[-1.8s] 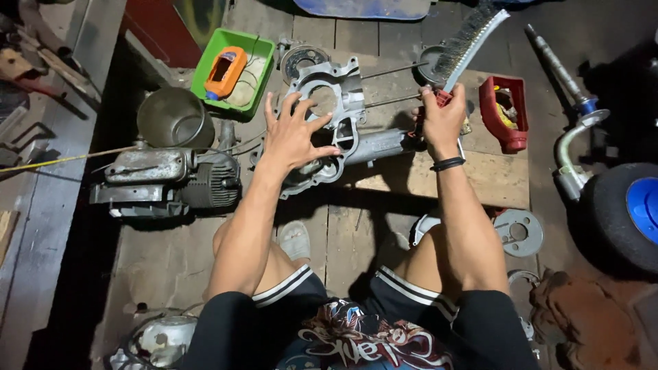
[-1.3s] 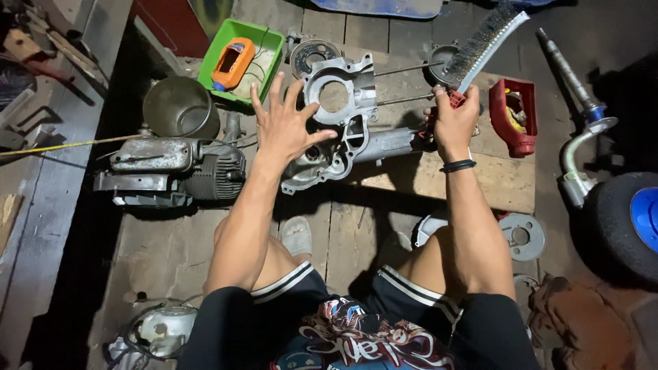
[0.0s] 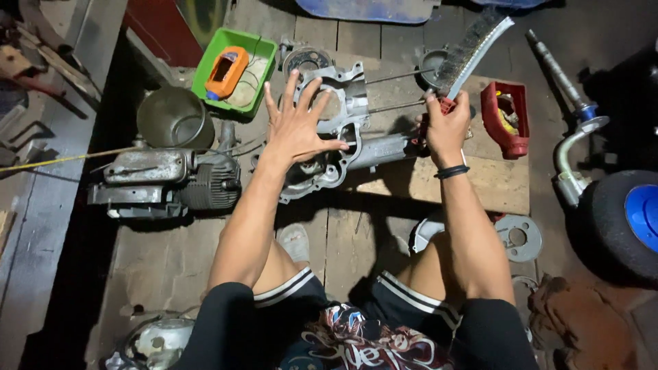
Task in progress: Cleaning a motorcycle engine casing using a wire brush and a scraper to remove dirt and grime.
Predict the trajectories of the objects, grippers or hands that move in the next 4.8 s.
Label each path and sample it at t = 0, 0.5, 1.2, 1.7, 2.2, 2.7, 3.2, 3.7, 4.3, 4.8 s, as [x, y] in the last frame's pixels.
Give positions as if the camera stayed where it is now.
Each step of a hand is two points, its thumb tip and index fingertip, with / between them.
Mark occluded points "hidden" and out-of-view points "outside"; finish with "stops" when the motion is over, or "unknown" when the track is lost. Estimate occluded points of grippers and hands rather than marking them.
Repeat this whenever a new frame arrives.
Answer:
left hand: [349, 147]/[329, 97] [356, 136]/[339, 100] [354, 141]/[338, 115] [350, 142]/[336, 120] [349, 143]/[334, 122] [348, 145]/[334, 119] [347, 143]/[333, 121] [317, 111]/[318, 103] [304, 101]/[286, 86] [313, 100]/[305, 75]

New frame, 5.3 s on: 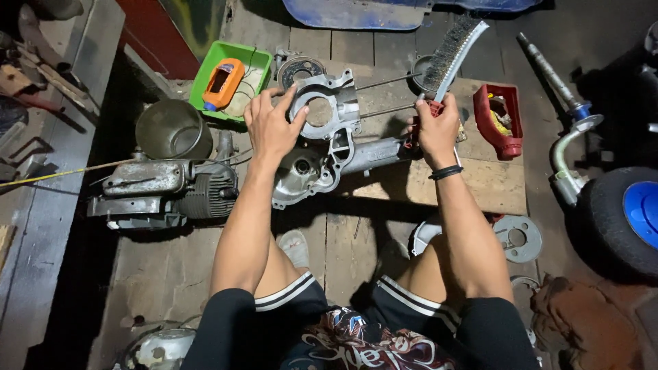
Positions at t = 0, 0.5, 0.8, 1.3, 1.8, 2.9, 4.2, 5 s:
wire brush with red handle: [449, 79] [450, 78] [450, 77] [450, 77] [443, 73] [443, 69] stops
silver engine casing half: [322, 139] [322, 137] [322, 136] [322, 135] [322, 134] [321, 129] stops
left hand: [307, 110]/[295, 89] [301, 108]/[289, 88] [282, 99]/[280, 84] [294, 105]/[277, 85] [308, 107]/[299, 91] [329, 128]/[326, 115] [359, 152]/[341, 136] [327, 123]/[321, 114]
right hand: [421, 100]/[428, 98] [422, 100]/[429, 97] [423, 100]/[430, 97] [423, 98]/[429, 96] [418, 95]/[424, 93] [420, 92]/[427, 88] stops

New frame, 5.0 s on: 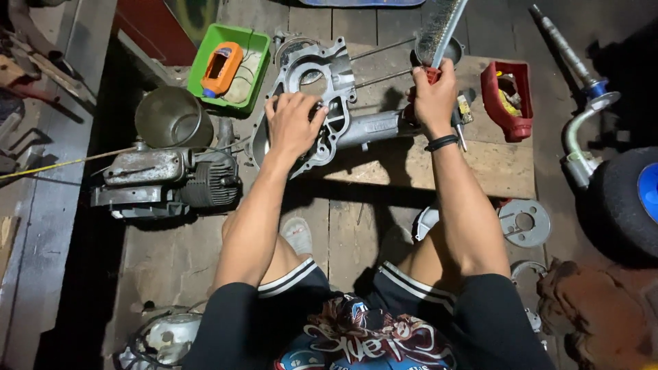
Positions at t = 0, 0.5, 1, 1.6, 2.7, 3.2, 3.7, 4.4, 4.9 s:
wire brush with red handle: [442, 46] [501, 64] [381, 194] [377, 177] [376, 172] [382, 137] [369, 156] [367, 159] [358, 167]
left hand: [324, 108]/[318, 99] [333, 110]/[322, 107] [340, 124]/[327, 119] [338, 125]/[324, 125] [336, 120]/[326, 117] [336, 120]/[322, 117] [334, 113]/[320, 109] stops
right hand: [419, 70]/[426, 68] [481, 84]/[479, 82] [381, 230]/[386, 198] [378, 213]/[384, 179] [373, 210]/[381, 171] [379, 172]/[386, 137] [365, 201]/[373, 160] [359, 175]/[373, 147] [345, 184]/[366, 167]

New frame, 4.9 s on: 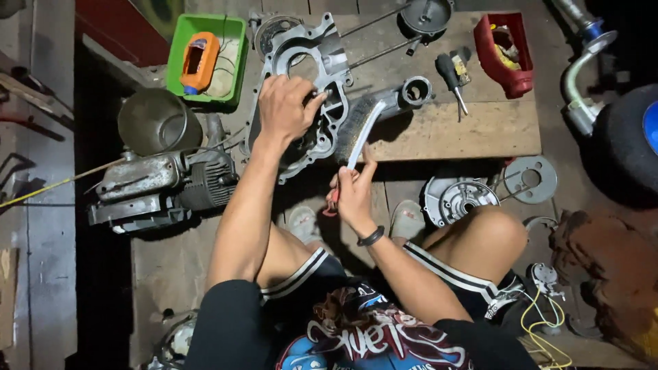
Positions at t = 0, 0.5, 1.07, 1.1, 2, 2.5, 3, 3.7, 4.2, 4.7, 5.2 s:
wire brush with red handle: [357, 149] [373, 118] [362, 148] [367, 143] [375, 116] [362, 144] [360, 143] [358, 144] [371, 121] [355, 149] [359, 141]
right hand: [346, 168]/[365, 148] [362, 135]/[384, 117] [355, 147]/[378, 129] [355, 147]/[378, 129] [362, 133]/[384, 115] [349, 161]/[369, 143] [349, 164]/[370, 145] [346, 162]/[370, 145] [358, 133]/[380, 119] [344, 169]/[366, 149] [347, 158]/[368, 139]

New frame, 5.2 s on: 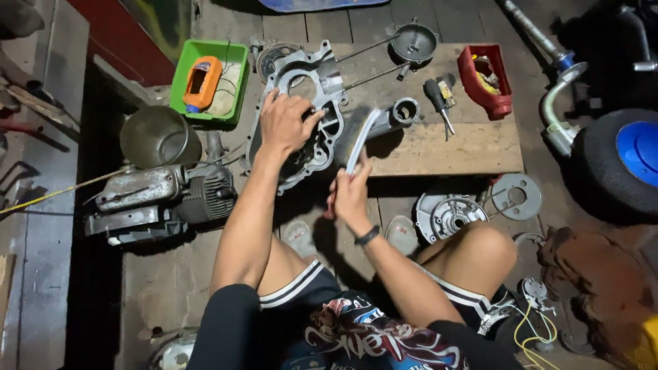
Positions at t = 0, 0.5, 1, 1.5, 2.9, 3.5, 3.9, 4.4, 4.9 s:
wire brush with red handle: [356, 154] [358, 142] [363, 131] [359, 143] [428, 156] [384, 147] [389, 151] [392, 156] [385, 139]
right hand: [344, 171]/[364, 153] [348, 158]/[366, 140] [353, 147]/[371, 132] [349, 159]/[370, 142] [434, 186]/[443, 170] [384, 169]/[389, 161] [390, 174]/[394, 170] [395, 179]/[401, 178] [387, 158]/[397, 159]

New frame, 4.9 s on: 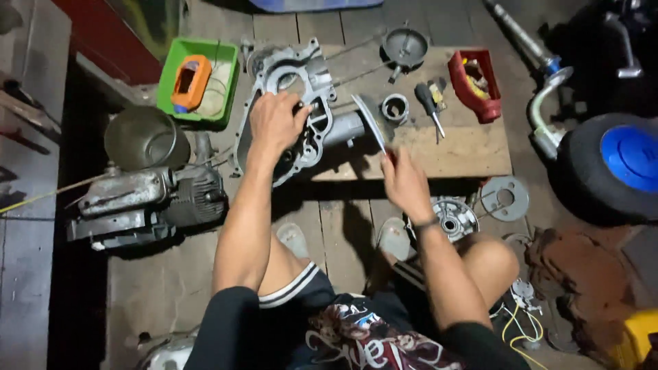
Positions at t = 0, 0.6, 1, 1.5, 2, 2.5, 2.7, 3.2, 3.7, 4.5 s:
wire brush with red handle: [378, 139] [378, 144] [374, 143] [379, 162] [375, 150] [378, 152] [392, 142] [390, 144] [362, 153] [350, 157]
right hand: [380, 158]/[390, 159] [379, 166]/[385, 167] [373, 163]/[381, 164] [381, 183]/[384, 179] [377, 167]/[379, 167] [381, 166]/[378, 168] [394, 162]/[393, 158] [395, 160]/[393, 163] [368, 175]/[365, 170] [357, 180]/[355, 175]

